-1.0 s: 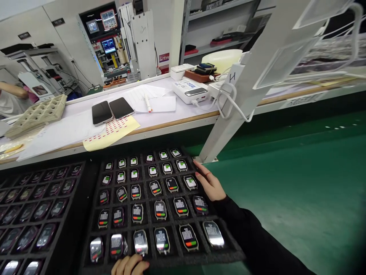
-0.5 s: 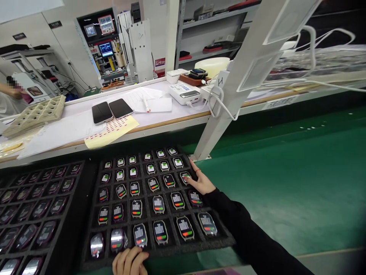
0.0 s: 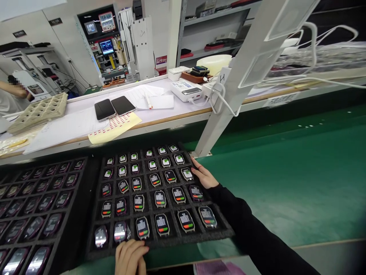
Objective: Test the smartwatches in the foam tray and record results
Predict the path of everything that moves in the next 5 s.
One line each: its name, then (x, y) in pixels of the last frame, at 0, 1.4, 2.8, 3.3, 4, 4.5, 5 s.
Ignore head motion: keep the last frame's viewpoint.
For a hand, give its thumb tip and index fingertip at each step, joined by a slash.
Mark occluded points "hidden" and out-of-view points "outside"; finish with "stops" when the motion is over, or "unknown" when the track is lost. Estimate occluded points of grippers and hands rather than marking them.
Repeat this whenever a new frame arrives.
black foam tray of smartwatches: (146, 183) (149, 193) (153, 197) stops
left hand: (129, 248)/(140, 246) (89, 232)/(92, 218) (97, 208)/(100, 200) (99, 202)/(100, 195) (99, 203)/(100, 196) stops
right hand: (189, 166)/(188, 156) (193, 184)/(195, 164) (194, 177)/(187, 162) (197, 176)/(185, 166) (176, 178)/(167, 173) (162, 181)/(154, 177) (152, 182)/(144, 180)

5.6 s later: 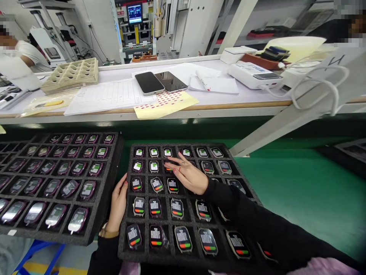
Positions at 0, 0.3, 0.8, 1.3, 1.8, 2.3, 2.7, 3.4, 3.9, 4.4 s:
right hand: (173, 170)/(162, 167) (161, 171)/(152, 168) (150, 167)/(142, 166) (139, 171)/(133, 169) (158, 172)/(150, 169) (159, 160)/(151, 158) (154, 156)/(149, 158) (150, 154)/(144, 154) (171, 155)/(164, 154) (189, 154)/(180, 154)

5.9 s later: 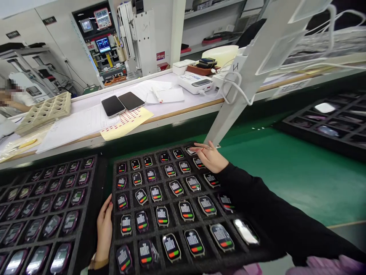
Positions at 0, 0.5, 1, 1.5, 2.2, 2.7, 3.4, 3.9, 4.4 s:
left hand: (111, 202)/(112, 196) (112, 203)/(112, 197) (109, 231)/(110, 224) (111, 223)/(111, 217) (121, 197)/(119, 184) (120, 197)/(121, 186) (116, 197)/(116, 185) (114, 196)/(114, 188) (114, 196)/(114, 188)
right hand: (196, 149)/(188, 152) (200, 151)/(191, 152) (228, 180)/(219, 174) (211, 170)/(199, 165) (179, 181)/(170, 176) (151, 186)/(145, 184) (152, 174)/(149, 177) (155, 182)/(151, 183) (149, 186)/(145, 189)

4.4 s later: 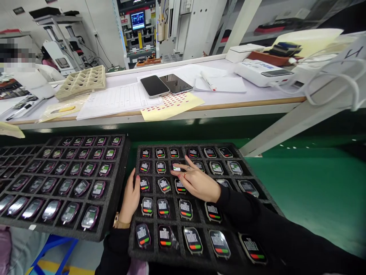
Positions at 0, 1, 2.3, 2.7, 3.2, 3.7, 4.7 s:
left hand: (138, 176)/(136, 168) (138, 177)/(137, 169) (152, 164)/(145, 154) (150, 163)/(146, 154) (148, 163)/(143, 152) (135, 178)/(135, 169) (137, 176)/(136, 171)
right hand: (179, 175)/(170, 177) (182, 175)/(171, 169) (176, 166)/(168, 161) (180, 166)/(171, 161) (193, 165)/(186, 166) (203, 161)/(196, 162) (232, 157)/(223, 153)

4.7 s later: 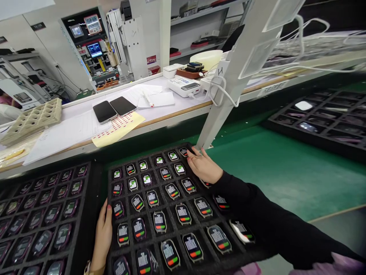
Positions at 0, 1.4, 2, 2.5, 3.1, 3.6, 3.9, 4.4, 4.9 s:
left hand: (109, 205)/(110, 198) (110, 206)/(111, 198) (110, 207)/(111, 199) (109, 210)/(111, 199) (118, 216)/(110, 199) (118, 214)/(111, 199) (121, 211)/(111, 198) (116, 213)/(111, 199) (116, 246)/(108, 226)
right hand: (187, 160)/(183, 156) (178, 177)/(167, 172) (157, 181)/(150, 177) (133, 184)/(129, 180) (122, 204)/(116, 197) (147, 214)/(137, 208) (153, 223)/(141, 212) (162, 219)/(152, 210) (163, 215)/(151, 209)

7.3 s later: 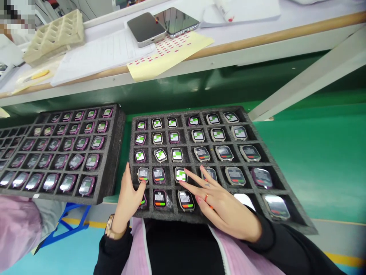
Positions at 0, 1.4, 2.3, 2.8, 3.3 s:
right hand: (197, 196)/(177, 183) (193, 215)/(172, 201) (208, 222)/(185, 208) (218, 221)/(196, 204) (252, 209)/(240, 187)

